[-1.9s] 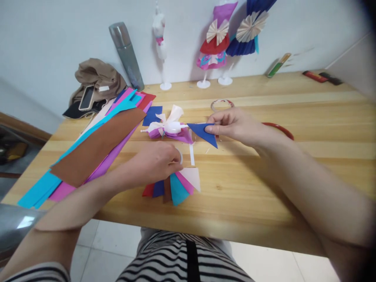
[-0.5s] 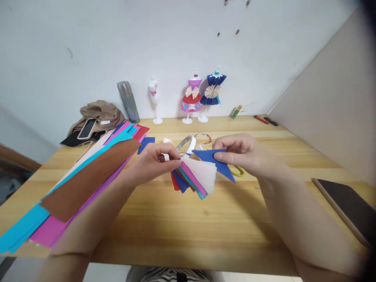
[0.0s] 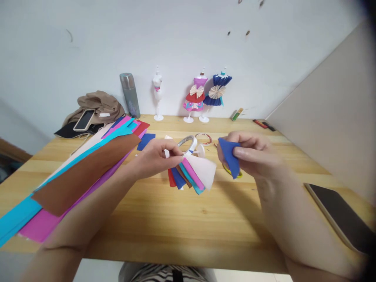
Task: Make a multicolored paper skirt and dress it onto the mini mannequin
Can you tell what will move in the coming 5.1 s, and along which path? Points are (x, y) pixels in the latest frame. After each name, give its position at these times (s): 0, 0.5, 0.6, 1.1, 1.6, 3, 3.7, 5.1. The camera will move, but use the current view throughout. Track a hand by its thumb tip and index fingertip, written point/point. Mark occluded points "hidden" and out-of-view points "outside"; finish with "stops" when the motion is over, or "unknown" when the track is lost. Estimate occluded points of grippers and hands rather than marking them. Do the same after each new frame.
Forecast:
blue paper triangle: (230, 157) (210, 167) (208, 167) (186, 184) (189, 184) (163, 201) stops
multicolored paper skirt on tape roll: (189, 172) (180, 159) (180, 156) (174, 141) (171, 137) (183, 178) (177, 183) (173, 175)
left hand: (182, 159)/(178, 164) (174, 142)/(166, 148) (174, 141)/(168, 146) (161, 131)/(164, 136) (157, 127)/(158, 130) (176, 170)/(180, 165) (174, 172)/(181, 174) (179, 166)/(177, 170)
right hand: (232, 149)/(233, 157) (214, 161)/(216, 167) (211, 161)/(214, 166) (184, 180)/(185, 182) (188, 181)/(190, 183) (191, 150)/(198, 166) (189, 168)/(189, 171) (207, 143)/(202, 140)

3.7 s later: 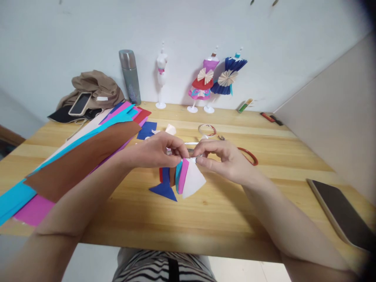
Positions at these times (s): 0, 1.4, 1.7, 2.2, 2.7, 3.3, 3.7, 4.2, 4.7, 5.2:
blue paper triangle: (164, 190) (164, 190) (164, 190) (157, 197) (221, 170) (212, 155) (204, 152) (203, 154) stops
multicolored paper skirt on tape roll: (181, 174) (178, 165) (177, 130) (163, 119) (159, 134) (173, 151) (180, 153) stops
left hand: (178, 162)/(186, 165) (185, 156)/(182, 160) (166, 114)/(156, 125) (154, 103)/(151, 116) (157, 115)/(153, 126) (179, 138)/(177, 146) (186, 144)/(185, 151) stops
right hand: (194, 159)/(194, 161) (217, 132)/(212, 128) (181, 160)/(186, 163) (157, 190)/(158, 197) (206, 152)/(205, 154) (203, 148)/(202, 128) (198, 147)/(203, 143) (196, 146)/(196, 143) (195, 145)/(195, 144) (193, 143)/(199, 142)

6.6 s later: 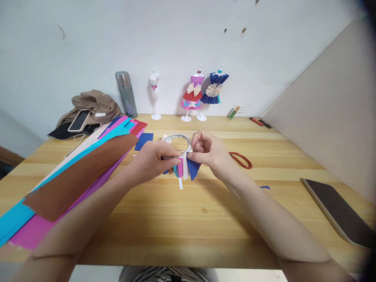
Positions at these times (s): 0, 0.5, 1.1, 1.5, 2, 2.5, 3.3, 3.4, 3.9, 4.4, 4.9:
blue paper triangle: (193, 167) (193, 167) (196, 176) (209, 175) (214, 168) (206, 165) (200, 165) (198, 165) (207, 171) (200, 189) (194, 204)
multicolored paper skirt on tape roll: (179, 167) (179, 169) (180, 177) (191, 173) (195, 167) (190, 163) (182, 161) (181, 161) (186, 168) (183, 191) (179, 210)
left hand: (180, 161)/(182, 170) (184, 158)/(181, 169) (187, 166)/(184, 174) (181, 155)/(185, 154) (170, 145)/(171, 148) (171, 147)/(172, 148) (166, 149)/(160, 150) (165, 148)/(159, 149) (172, 155)/(165, 156) (146, 159)/(146, 162) (141, 150)/(143, 151)
right hand: (186, 154)/(195, 147) (190, 145)/(195, 146) (196, 146)/(190, 157) (198, 141)/(195, 158) (207, 134)/(202, 152) (205, 135)/(199, 151) (198, 135)/(198, 152) (198, 136)/(199, 153) (206, 151)/(209, 159) unknown

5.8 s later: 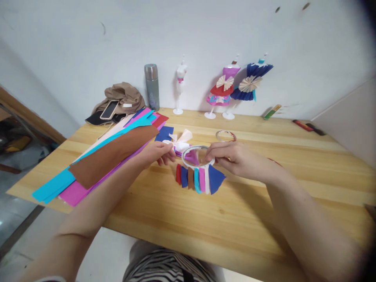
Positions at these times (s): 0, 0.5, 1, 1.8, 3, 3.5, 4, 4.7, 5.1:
blue paper triangle: (216, 179) (218, 176) (209, 189) (201, 210) (180, 203) stops
multicolored paper skirt on tape roll: (197, 178) (199, 175) (191, 188) (183, 202) (174, 189) (172, 188) (171, 185) (171, 185) (169, 188)
mini mannequin with magenta paper and cream bow: (182, 147) (182, 147) (182, 147) (182, 147) (174, 148) (172, 148) (179, 148) (180, 148) (176, 148)
left hand: (177, 144)/(175, 158) (187, 172)/(184, 173) (180, 185)/(176, 182) (172, 188)/(168, 191) (169, 168)/(164, 174) (167, 168)/(163, 175) (163, 169)/(162, 174) (160, 147)/(167, 149) (170, 153)/(170, 139)
right hand: (216, 158)/(208, 166) (217, 157)/(210, 164) (217, 168)/(203, 176) (214, 186)/(208, 196) (176, 156)/(172, 141) (178, 151)/(173, 149) (178, 172)/(178, 175) (173, 173)/(178, 175) (179, 149)/(177, 148)

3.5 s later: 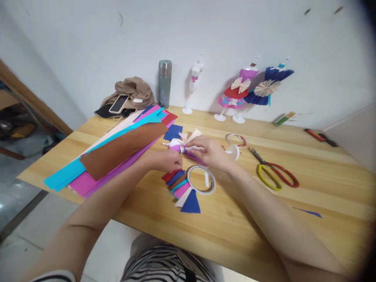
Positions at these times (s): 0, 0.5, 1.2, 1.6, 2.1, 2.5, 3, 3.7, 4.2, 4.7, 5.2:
mini mannequin with magenta paper and cream bow: (183, 147) (191, 148) (191, 148) (186, 147) stops
left hand: (177, 167)/(173, 173) (173, 167)/(173, 172) (172, 145)/(178, 147) (179, 151)/(181, 138) (179, 155)/(181, 137) (178, 151)/(180, 144) (178, 148)/(180, 147) (180, 148)/(183, 148) (179, 149)/(183, 150) (181, 148)/(182, 151) (179, 151)/(179, 156)
right hand: (189, 150)/(183, 148) (188, 171)/(188, 174) (182, 172)/(187, 175) (190, 148)/(188, 148) (185, 155)/(182, 140) (187, 153)/(181, 144) (187, 152)/(181, 147) (188, 152)/(182, 148) (186, 150)/(183, 149) (187, 149)/(182, 148) (186, 148)/(181, 147)

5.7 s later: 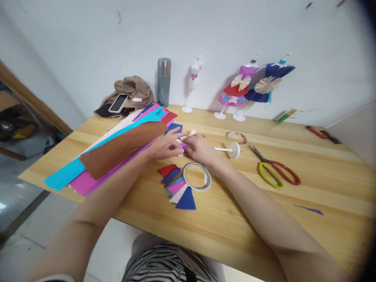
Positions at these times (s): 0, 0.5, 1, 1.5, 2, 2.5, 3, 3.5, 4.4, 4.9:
mini mannequin with magenta paper and cream bow: (184, 145) (184, 146) (183, 147) (186, 147) (188, 147) (192, 147) (192, 150) (192, 148) (192, 146) (198, 147)
left hand: (180, 152)/(174, 155) (180, 150)/(178, 149) (180, 149)/(178, 149) (179, 148)/(178, 150) (180, 148)/(178, 150) (177, 148)/(180, 146) (179, 149)/(184, 142) (180, 148)/(186, 143) (179, 148)/(185, 146) unknown
right hand: (186, 147)/(182, 146) (185, 148)/(180, 137) (184, 149)/(181, 143) (182, 149)/(180, 139) (189, 140)/(185, 140) (191, 132)/(188, 130) (184, 139)/(185, 144) (188, 139)/(187, 142) (192, 134)/(192, 139) (169, 144)/(167, 147)

